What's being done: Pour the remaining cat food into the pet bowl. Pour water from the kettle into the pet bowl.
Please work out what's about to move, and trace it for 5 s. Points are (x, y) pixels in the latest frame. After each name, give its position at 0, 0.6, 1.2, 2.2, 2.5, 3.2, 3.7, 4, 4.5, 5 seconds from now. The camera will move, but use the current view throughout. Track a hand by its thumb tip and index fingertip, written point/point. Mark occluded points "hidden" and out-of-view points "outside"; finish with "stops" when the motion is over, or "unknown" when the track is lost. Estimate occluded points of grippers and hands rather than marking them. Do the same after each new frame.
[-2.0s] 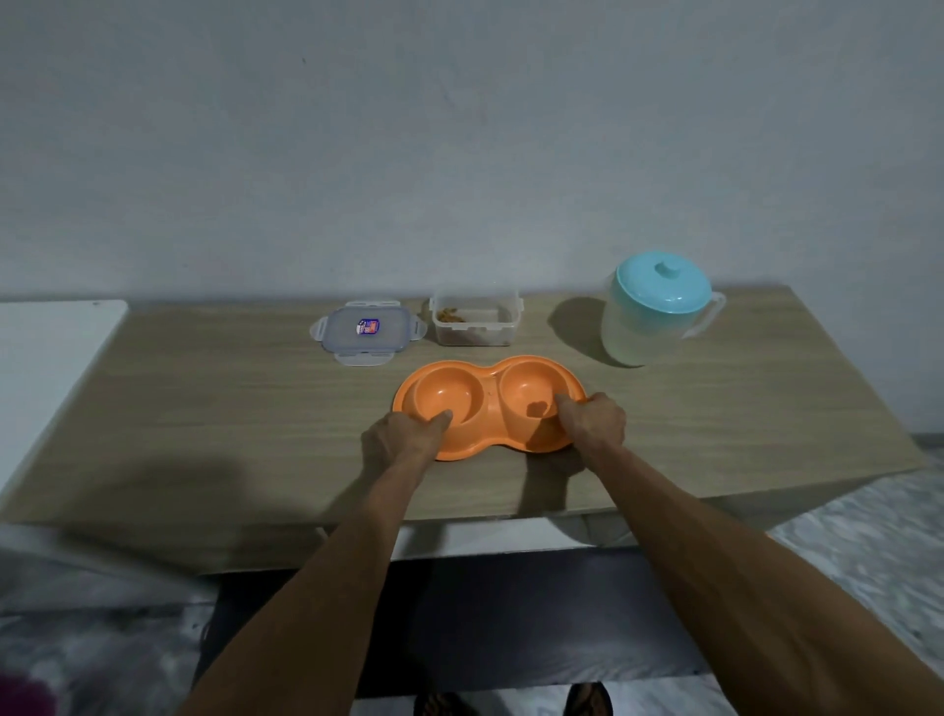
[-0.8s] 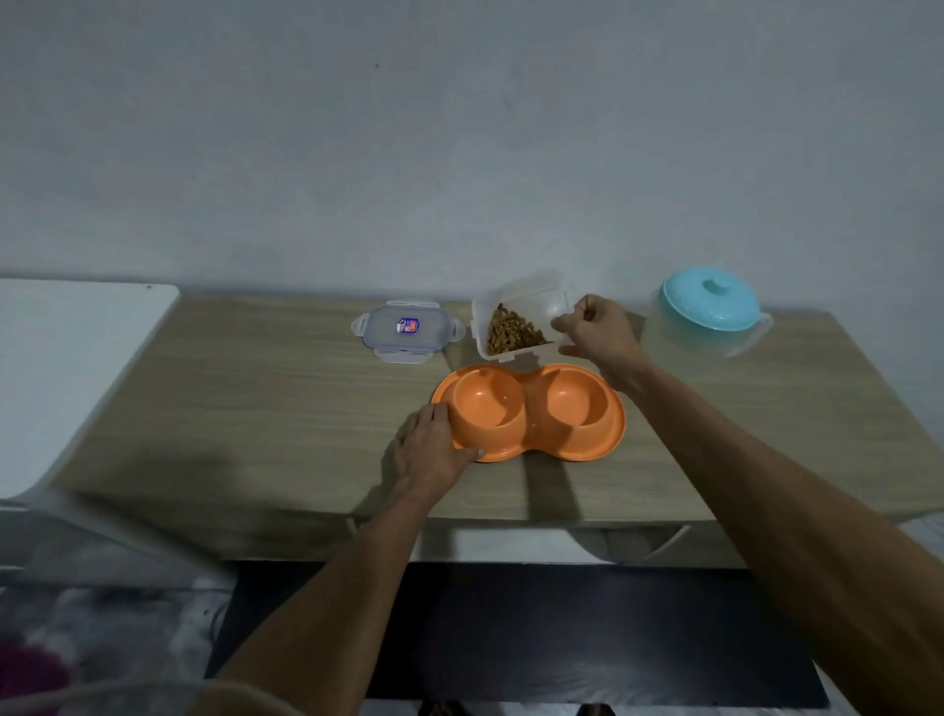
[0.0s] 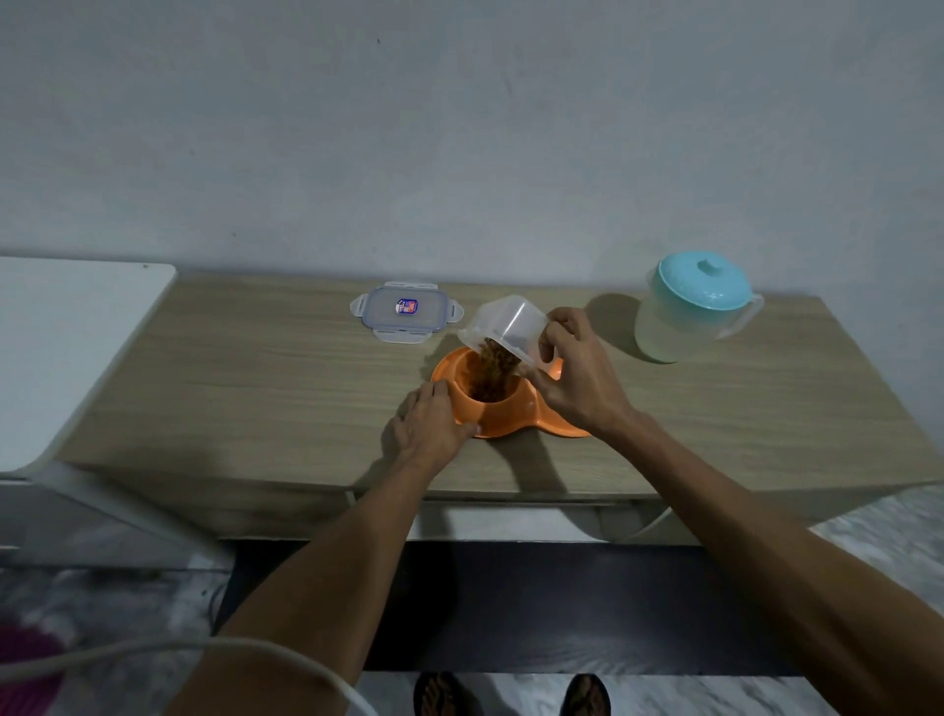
clear plastic cat food box: (504, 331) (490, 355) (509, 285) (509, 307) stops
water pitcher with blue lid: (693, 306) (693, 306) (693, 306) (693, 306) (693, 301) (683, 306) (675, 323) (671, 332) stops
left hand: (482, 427)/(448, 389) (481, 428)/(444, 382) (482, 426)/(447, 385) (521, 407)/(485, 360) (585, 412)/(529, 353) (584, 413)/(534, 357) (569, 411)/(536, 355) (563, 410)/(536, 355) stops
right hand: (524, 373)/(547, 359) (518, 395)/(526, 372) (542, 281)/(554, 279) (679, 217)/(662, 229) (765, 265)/(747, 285) (728, 284)/(749, 292) (732, 283)/(739, 302) (721, 288)/(733, 316) (723, 292)/(735, 316) (726, 289)/(735, 308)

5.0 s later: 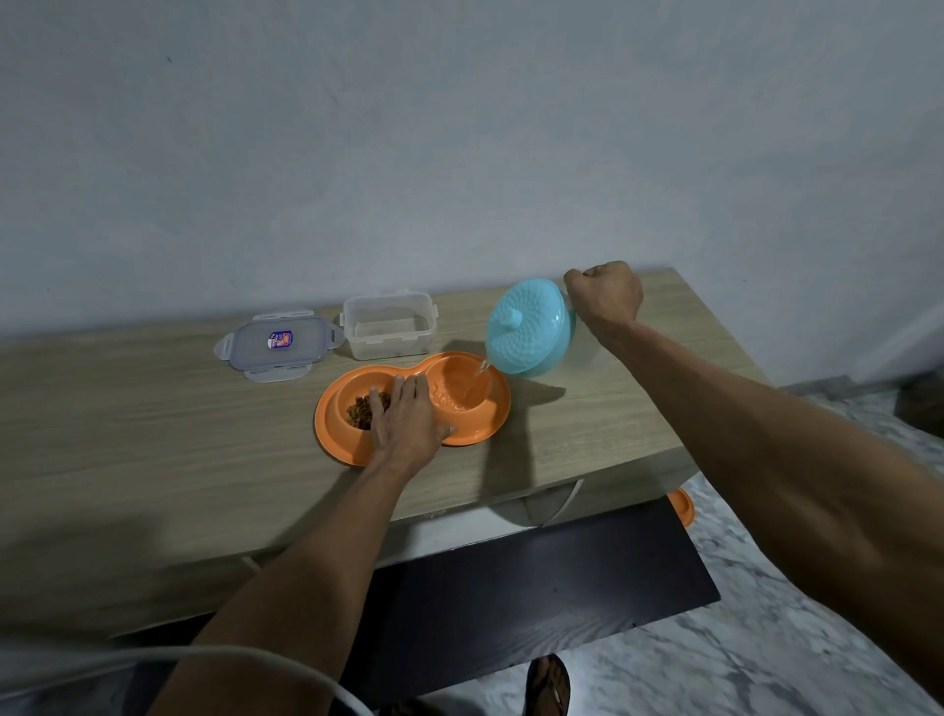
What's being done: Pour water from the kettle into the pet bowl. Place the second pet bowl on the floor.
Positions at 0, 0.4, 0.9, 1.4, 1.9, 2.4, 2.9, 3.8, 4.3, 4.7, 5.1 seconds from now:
orange double pet bowl: (413, 407) (413, 407) (413, 407) (413, 407) (413, 407) (413, 407) (413, 407) (417, 406) (420, 413) (491, 432) (675, 467)
water pitcher with blue lid: (540, 329) (543, 329) (545, 326) (543, 324) (553, 344) (532, 316) stops
left hand: (453, 422)/(419, 370) (454, 423)/(419, 370) (454, 423)/(419, 371) (453, 423)/(419, 370) (452, 422)/(420, 369) (449, 422)/(417, 369) (450, 424)/(419, 370) (344, 403)/(304, 424) (360, 412)/(340, 439) (429, 425)/(399, 441) (611, 450)/(570, 468)
right hand: (577, 281)/(585, 300) (581, 281)/(592, 297) (584, 279)/(594, 297) (584, 278)/(596, 293) (595, 314)/(608, 319) (568, 296)/(571, 299) (567, 290)/(571, 297) (488, 368)/(521, 378) (488, 394)/(517, 387) (565, 418)/(591, 414) (766, 467)/(782, 462)

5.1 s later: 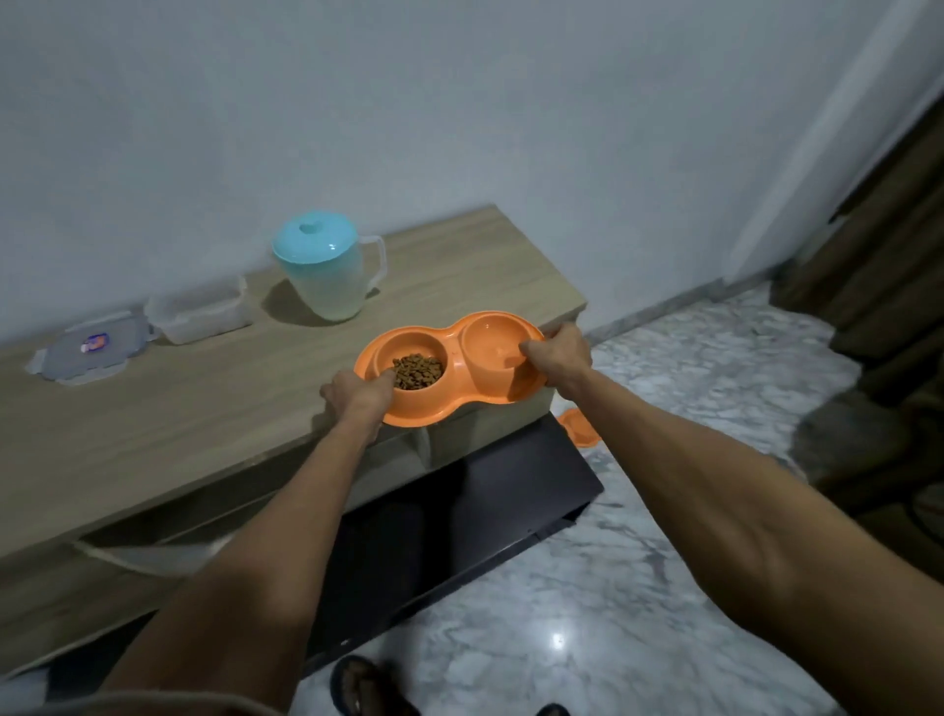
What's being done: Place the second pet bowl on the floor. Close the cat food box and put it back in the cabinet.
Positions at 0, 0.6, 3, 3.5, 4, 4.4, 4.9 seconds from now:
orange double pet bowl: (454, 366) (680, 306) (624, 413) (632, 411) stops
left hand: (395, 364)/(375, 392) (637, 293)/(604, 306) unknown
right hand: (522, 345)/(546, 341) (765, 294)/(788, 292) (659, 397)/(665, 392) (676, 346)/(678, 345) (678, 283)/(673, 282) (599, 290)/(589, 284) (401, 340)/(393, 332)

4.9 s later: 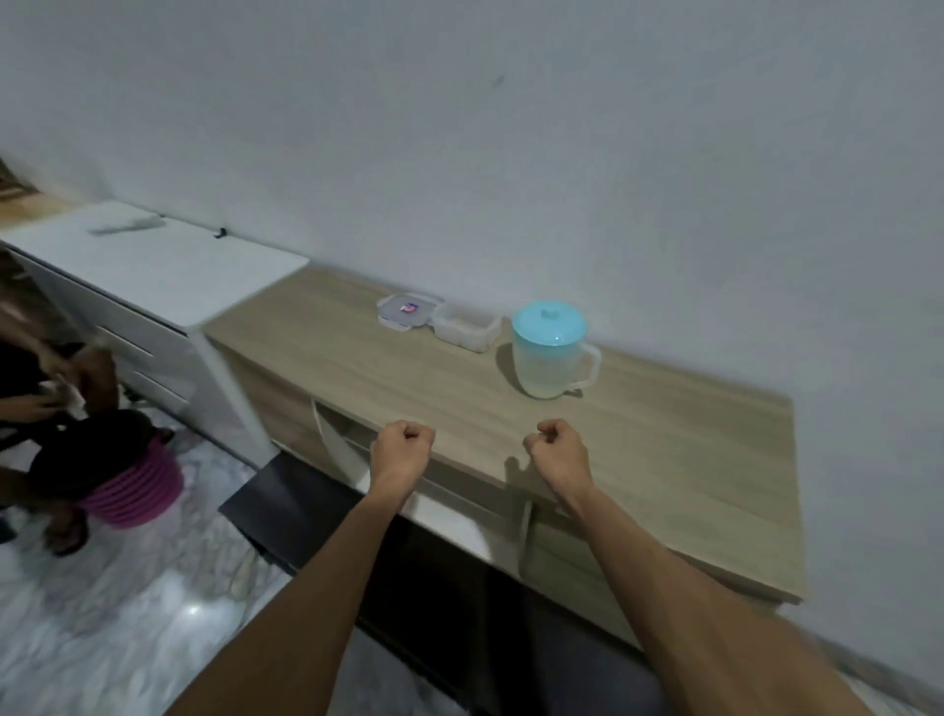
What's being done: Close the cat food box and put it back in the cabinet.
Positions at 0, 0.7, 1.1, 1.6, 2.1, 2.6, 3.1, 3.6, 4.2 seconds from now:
clear blue-rimmed box lid with sticker: (409, 310) (409, 310) (409, 310) (401, 310) (418, 274) (471, 314) stops
left hand: (431, 429)/(432, 443) (352, 315)/(344, 330) (381, 291)/(380, 296) (384, 297)/(385, 308) (400, 267)/(404, 267) (448, 308)/(456, 302) (450, 305)/(453, 302) stops
right hand: (529, 440)/(536, 430) (411, 338)/(410, 341) (413, 319)/(414, 328) (414, 321)/(424, 325) (430, 287)/(435, 286) (481, 331)/(488, 334) (455, 313)/(493, 298) (446, 338)/(470, 291) (449, 339)/(471, 290)

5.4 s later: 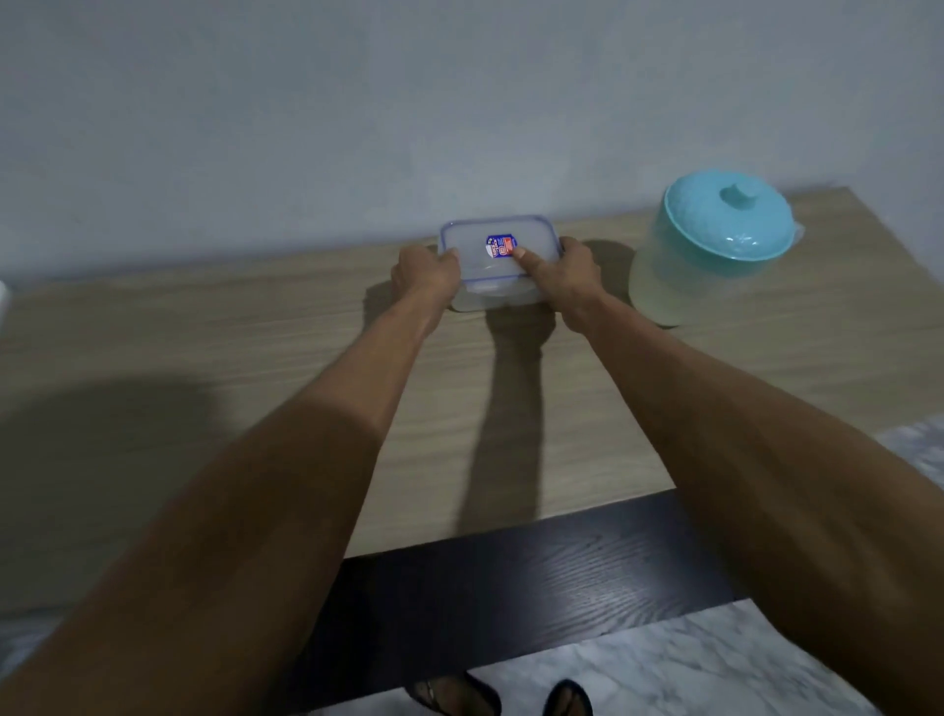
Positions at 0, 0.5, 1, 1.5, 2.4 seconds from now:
clear plastic cat food box: (500, 276) (517, 373) outside (478, 660) (433, 531)
clear blue-rimmed box lid with sticker: (500, 248) (504, 315) (554, 577) (466, 590) (423, 472)
left hand: (453, 250)/(439, 264) (442, 322)/(439, 341) (475, 608)/(478, 608) (416, 613)/(421, 609) (404, 517)/(380, 498)
right hand: (508, 244)/(535, 256) (522, 321)/(545, 317) (600, 598)/(611, 552) (493, 601)/(506, 576) (446, 469)/(462, 450)

